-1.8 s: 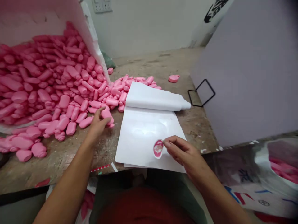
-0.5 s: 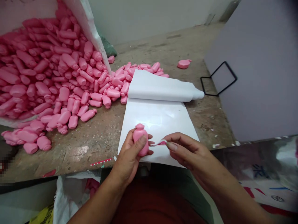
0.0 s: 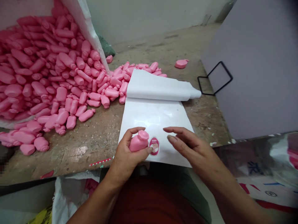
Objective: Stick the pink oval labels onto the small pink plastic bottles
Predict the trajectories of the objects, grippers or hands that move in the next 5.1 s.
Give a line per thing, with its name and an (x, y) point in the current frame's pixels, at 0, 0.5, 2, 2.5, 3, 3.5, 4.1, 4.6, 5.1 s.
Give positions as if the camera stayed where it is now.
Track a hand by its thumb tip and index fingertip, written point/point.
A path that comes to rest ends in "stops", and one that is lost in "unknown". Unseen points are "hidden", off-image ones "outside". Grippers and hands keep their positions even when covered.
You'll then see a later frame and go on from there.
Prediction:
small pink plastic bottle: (139, 141) (139, 139) (145, 144) (145, 144) (144, 144) (143, 142) (148, 148) (143, 148) (71, 171)
pink oval label: (154, 146) (159, 139) (146, 148) (146, 148) (146, 148) (144, 144) (149, 151) (144, 150) (71, 171)
black tweezers: hidden (180, 140) (163, 140) (163, 140) (162, 141) (165, 143) (167, 138) (169, 136) (166, 139)
left hand: (155, 147)/(145, 130) (153, 139)/(143, 129) (135, 130)/(148, 129) (135, 129)/(149, 130) (142, 133)/(148, 130) (155, 149)/(148, 131) (164, 165)/(153, 136) (141, 135)/(149, 134) (70, 162)/(79, 157)
right hand: (164, 139)/(161, 135) (163, 137)/(167, 143) (149, 143)/(151, 146) (149, 141)/(150, 145) (149, 142)/(148, 145) (151, 143)/(154, 142) (153, 139)/(155, 142) (156, 135)/(159, 138) (154, 142)/(155, 140)

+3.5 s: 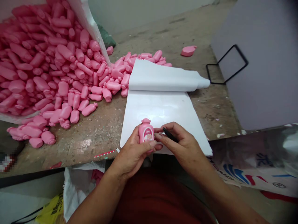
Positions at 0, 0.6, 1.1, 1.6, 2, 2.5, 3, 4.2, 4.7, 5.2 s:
small pink plastic bottle: (146, 134) (151, 140) (147, 140) (77, 162) (121, 142) (129, 139) (130, 139) (133, 141) (135, 142) (136, 141)
pink oval label: (148, 136) (152, 142) (147, 141) (77, 162) (121, 142) (130, 138) (131, 138) (134, 140) (136, 141) (137, 141)
black tweezers: (169, 134) (172, 129) (174, 127) (170, 130) (154, 154) (143, 153) (142, 151) hidden hidden hidden
left hand: (159, 140)/(152, 123) (169, 156)/(156, 128) (144, 126)/(153, 126) (76, 153)/(84, 149) (115, 132)/(122, 131) (124, 130)/(132, 128) (125, 130)/(132, 127) (129, 130)/(137, 130) (130, 131)/(139, 132) (132, 130)/(140, 131)
right hand: (154, 134)/(158, 133) (157, 130)/(158, 133) (161, 126)/(163, 130) (158, 133)/(159, 132) (145, 154)/(138, 148) (142, 150)/(136, 147) (143, 148)/(138, 145) (144, 150)/(132, 149) (147, 152)/(136, 148) (146, 150)/(136, 151)

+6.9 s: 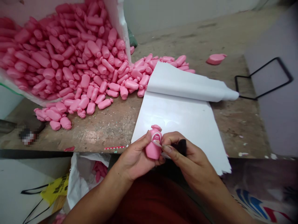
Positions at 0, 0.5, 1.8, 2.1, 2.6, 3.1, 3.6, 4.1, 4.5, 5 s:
small pink plastic bottle: (154, 142) (153, 142) (153, 140) (152, 140) (149, 141) (148, 140) (148, 140) (147, 139) (144, 133) (144, 134)
pink oval label: (157, 139) (157, 138) (155, 141) (154, 140) (153, 139) (153, 137) (151, 140) (148, 140) stops
black tweezers: (180, 147) (184, 144) (172, 168) (166, 168) (178, 161) (183, 159) (173, 164) (163, 167) (172, 147) (172, 145)
left hand: (152, 131)/(160, 130) (153, 131)/(158, 129) (151, 129)/(158, 126) (150, 130)/(157, 126) (148, 129)/(156, 127) (150, 129)/(155, 127) (148, 129)/(155, 126) (144, 129)/(152, 129) (141, 125)/(146, 121) (142, 127)/(146, 122)
right hand: (163, 144)/(163, 151) (163, 140)/(165, 147) (167, 149)/(153, 146) (168, 151)/(148, 145) (169, 149)/(149, 146) (170, 148)/(151, 144) (169, 151)/(145, 146) (166, 150)/(144, 145) (154, 141)/(157, 154) (149, 141)/(156, 151)

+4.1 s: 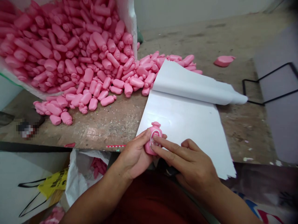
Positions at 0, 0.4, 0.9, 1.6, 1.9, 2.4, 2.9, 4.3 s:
small pink plastic bottle: (153, 139) (151, 133) (152, 134) (148, 129) (151, 130) (152, 136) (147, 133) (156, 137)
pink oval label: (155, 140) (154, 137) (156, 139) (151, 137) (154, 137) (157, 136) (156, 143) (167, 145)
black tweezers: (171, 170) (181, 149) (183, 147) (190, 152) (184, 145) (180, 153) (181, 176) (188, 142)
left hand: (151, 129)/(159, 129) (149, 124)/(153, 120) (151, 127)/(153, 122) (144, 126)/(144, 116) (150, 126)/(147, 117) (155, 128)/(154, 122) (156, 139)/(149, 123) (158, 129)/(158, 121)
right hand: (174, 152)/(152, 146) (162, 142)/(163, 155) (158, 142)/(164, 153) (167, 143)/(164, 153) (159, 140)/(159, 143) (165, 144)/(163, 148) (182, 151)/(165, 152) (166, 139)/(173, 149)

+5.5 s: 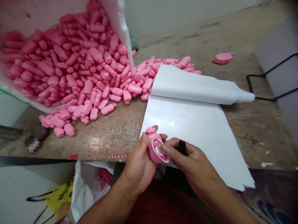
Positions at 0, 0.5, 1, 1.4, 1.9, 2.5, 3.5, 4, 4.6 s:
small pink plastic bottle: (155, 146) (155, 146) (154, 145) (154, 145) (154, 145) (151, 142) (144, 140) (148, 144) (157, 155)
pink oval label: (160, 150) (159, 149) (159, 149) (158, 149) (158, 148) (157, 147) (149, 146) (149, 147) (158, 156)
black tweezers: (182, 147) (180, 146) (179, 146) (178, 146) (177, 145) (178, 145) (182, 159) (185, 154) (183, 149)
left hand: (145, 131)/(156, 128) (144, 131)/(154, 128) (143, 131)/(154, 128) (144, 131)/(154, 129) (149, 132)/(153, 128) (161, 147)/(153, 128) (154, 147)/(144, 124) (163, 162)/(147, 129) (171, 168)/(164, 140)
right hand: (160, 142)/(168, 156) (159, 142)/(166, 155) (158, 142)/(166, 155) (157, 142)/(165, 155) (158, 142)/(165, 154) (160, 142)/(163, 153) (169, 151)/(166, 131) (163, 147)/(159, 139) (159, 146)/(163, 146)

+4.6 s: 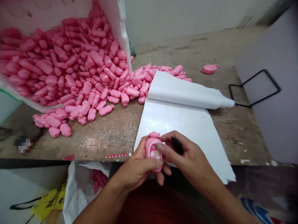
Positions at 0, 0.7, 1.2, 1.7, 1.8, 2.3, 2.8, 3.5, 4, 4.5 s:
small pink plastic bottle: (154, 152) (149, 148) (141, 145) hidden hidden hidden hidden hidden hidden hidden
pink oval label: (155, 152) (150, 150) (141, 146) hidden hidden hidden hidden hidden hidden hidden
black tweezers: (177, 146) (177, 151) (170, 182) (188, 158) (184, 162) (177, 170) (245, 53) (196, 109) (207, 150) (199, 152)
white glossy backing sheet: (179, 134) (179, 134) (179, 134) (179, 134) (179, 134) (176, 133) (192, 82) (183, 89) stops
small pink plastic bottle: (106, 110) (106, 110) (106, 110) (106, 110) (106, 110) (106, 110) (106, 110) (106, 111) (121, 112) (167, 133)
left hand: (166, 163)/(160, 139) (143, 133)/(155, 135) (140, 137)/(143, 136) (96, 161)/(97, 151) (111, 150)/(112, 144) (139, 149)/(141, 147) (125, 143)/(127, 131) (107, 116)/(110, 110) (128, 117)/(126, 110) (178, 133)/(169, 126)
right hand: (156, 143)/(159, 144) (160, 145)/(153, 137) (158, 175)/(145, 160) (172, 158)/(168, 150) (173, 158)/(169, 150) (173, 157)/(169, 153) (235, 51)/(230, 60) (187, 106)/(182, 104) (200, 147)/(193, 147) (193, 147)/(192, 151)

